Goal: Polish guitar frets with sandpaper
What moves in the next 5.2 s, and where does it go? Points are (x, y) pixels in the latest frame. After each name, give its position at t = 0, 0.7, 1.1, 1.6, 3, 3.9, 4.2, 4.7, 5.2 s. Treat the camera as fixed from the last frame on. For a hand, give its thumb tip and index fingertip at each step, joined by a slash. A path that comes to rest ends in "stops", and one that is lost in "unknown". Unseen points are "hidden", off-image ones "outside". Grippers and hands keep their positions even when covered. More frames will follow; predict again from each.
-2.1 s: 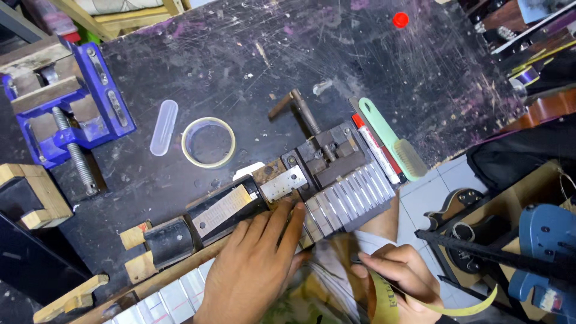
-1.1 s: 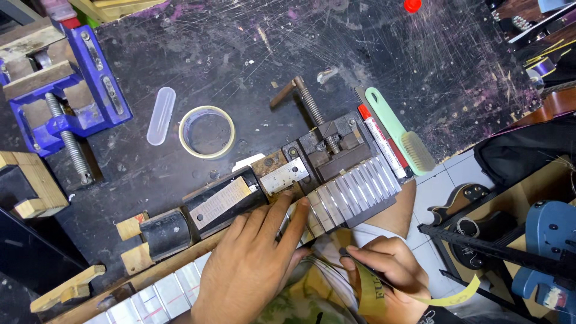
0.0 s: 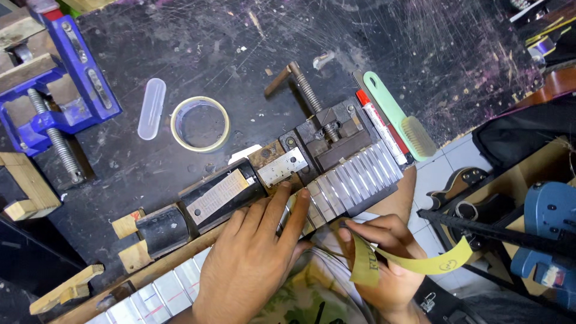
yellow-backed sandpaper strip: (400, 261) (393, 258) (332, 180) (378, 264) (331, 210) (376, 275) (330, 202) (357, 272) (373, 284)
left hand: (309, 244)/(303, 194) (316, 245)/(303, 195) (315, 245)/(298, 207) (315, 244)/(304, 198) (314, 243)/(297, 196) stops
right hand: (343, 230)/(350, 224) (339, 225)/(343, 217) (314, 196)/(315, 182) (327, 234)/(338, 207) (314, 212)/(324, 190) (329, 234)/(338, 208) (323, 213)/(314, 197) (333, 230)/(332, 215) (334, 225)/(340, 215)

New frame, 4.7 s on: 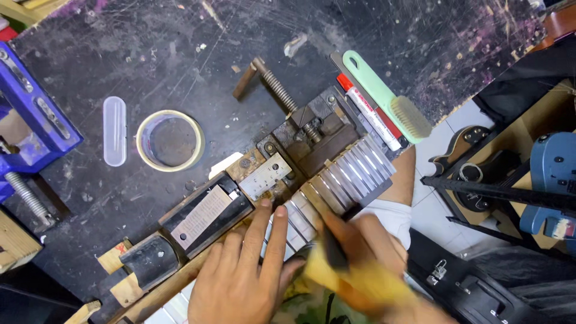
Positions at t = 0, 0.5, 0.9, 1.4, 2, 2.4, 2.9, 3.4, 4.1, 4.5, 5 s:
yellow-backed sandpaper strip: (356, 279) (373, 292) (333, 222) (292, 181) (298, 185) (426, 298) (378, 289) (321, 214) (379, 284) (395, 272) (305, 183)
left hand: (306, 256)/(281, 208) (306, 256)/(281, 209) (307, 257)/(278, 208) (308, 258)/(277, 220) (308, 258)/(278, 214) (304, 257)/(281, 207) (306, 260)/(280, 210) (304, 261)/(277, 220) (306, 259)/(280, 210) (307, 260)/(281, 210) (305, 260)/(279, 222)
right hand: (326, 236)/(323, 219) (326, 232)/(331, 221) (315, 233)/(315, 203) (303, 206)/(300, 195) (300, 207)/(301, 190) (362, 240)/(380, 257) (329, 234)/(329, 223) (295, 223)/(298, 193) (326, 247)/(334, 221) (336, 236)/(336, 225) (288, 205)/(289, 186)

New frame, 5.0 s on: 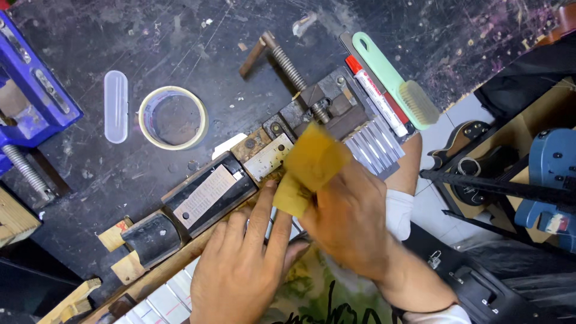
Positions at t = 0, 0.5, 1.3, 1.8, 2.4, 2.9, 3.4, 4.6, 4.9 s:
yellow-backed sandpaper strip: (312, 165) (309, 188) (375, 257) (349, 245) (376, 245) (378, 253) (358, 226) (362, 247) (369, 252)
left hand: (311, 241)/(285, 203) (310, 240)/(282, 207) (310, 243)/(289, 192) stops
right hand: (295, 186)/(297, 167) (296, 204)/(309, 169) (329, 219)/(329, 200) (311, 213)/(320, 189) (320, 220)/(327, 187) (325, 208)/(330, 195) (308, 210)/(319, 186) (317, 224)/(327, 201) (326, 224)/(333, 202)

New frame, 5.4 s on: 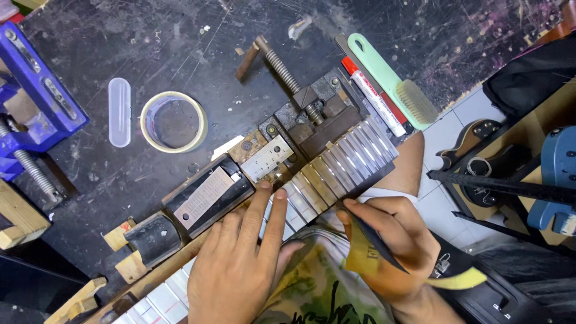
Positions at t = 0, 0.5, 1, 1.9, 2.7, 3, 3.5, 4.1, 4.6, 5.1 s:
yellow-backed sandpaper strip: (396, 265) (387, 252) (338, 260) (372, 237) (302, 168) (299, 248) (285, 232) (312, 165) (340, 202) (338, 253)
left hand: (307, 241)/(282, 192) (305, 238)/(281, 191) (306, 240)/(282, 192) (308, 237)/(283, 189) (310, 240)/(284, 194) (304, 240)/(284, 201) (280, 233)/(276, 200) (305, 237)/(275, 190) (305, 238)/(275, 187) (299, 237)/(275, 188)
right hand: (341, 210)/(347, 203) (329, 212)/(330, 210) (333, 216)/(326, 200) (324, 220)/(329, 198) (311, 193)/(305, 168) (330, 213)/(316, 191) (332, 212)/(313, 185) (318, 194)/(301, 168) (314, 205)/(313, 182) (329, 223)/(323, 208)

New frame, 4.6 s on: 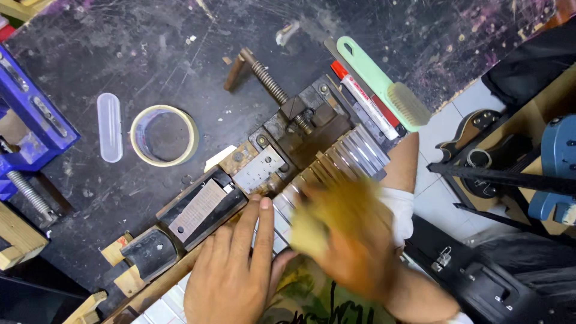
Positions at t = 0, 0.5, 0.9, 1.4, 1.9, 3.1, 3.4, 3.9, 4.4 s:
yellow-backed sandpaper strip: (331, 214) (330, 267) (292, 268) (312, 273) (378, 266) (400, 266) (388, 264) (324, 256) (344, 278)
left hand: (299, 250)/(267, 201) (293, 249)/(267, 202) (278, 247)/(267, 202) (281, 250)/(267, 201) (300, 249)/(268, 202) (299, 250)/(269, 203) stops
right hand: (307, 218)/(305, 195) (320, 237)/(315, 221) (328, 240)/(310, 201) (334, 238)/(311, 210) (325, 233)/(323, 214) (335, 242)/(340, 230) (325, 226)/(323, 218) (309, 237)/(309, 201) (320, 235)/(311, 209)

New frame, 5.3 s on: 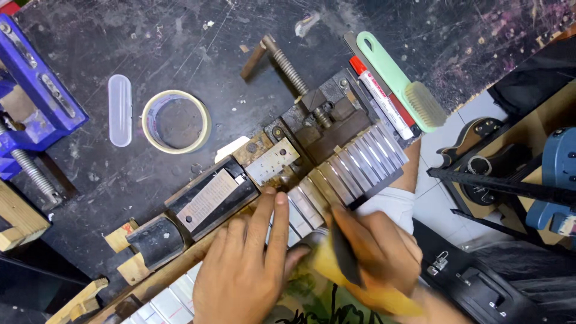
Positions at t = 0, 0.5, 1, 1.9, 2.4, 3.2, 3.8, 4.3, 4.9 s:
yellow-backed sandpaper strip: (356, 277) (414, 258) (395, 277) (405, 252) (415, 319) (417, 312) (413, 318) (409, 315) (389, 269)
left hand: (311, 245)/(282, 196) (310, 245)/(281, 198) (310, 245)/(281, 197) (312, 253)/(286, 206) (357, 316)/(350, 288) (359, 303)/(351, 285) (352, 309)/(347, 287) (347, 304)/(344, 291) (349, 292)/(351, 291)
right hand: (325, 224)/(330, 206) (347, 255)/(361, 223) (335, 220)/(344, 214) (363, 253)/(365, 243) (372, 312)/(352, 293) (370, 303)/(354, 288) (366, 311)/(347, 300) (360, 297)/(348, 286) (389, 283)/(387, 275)

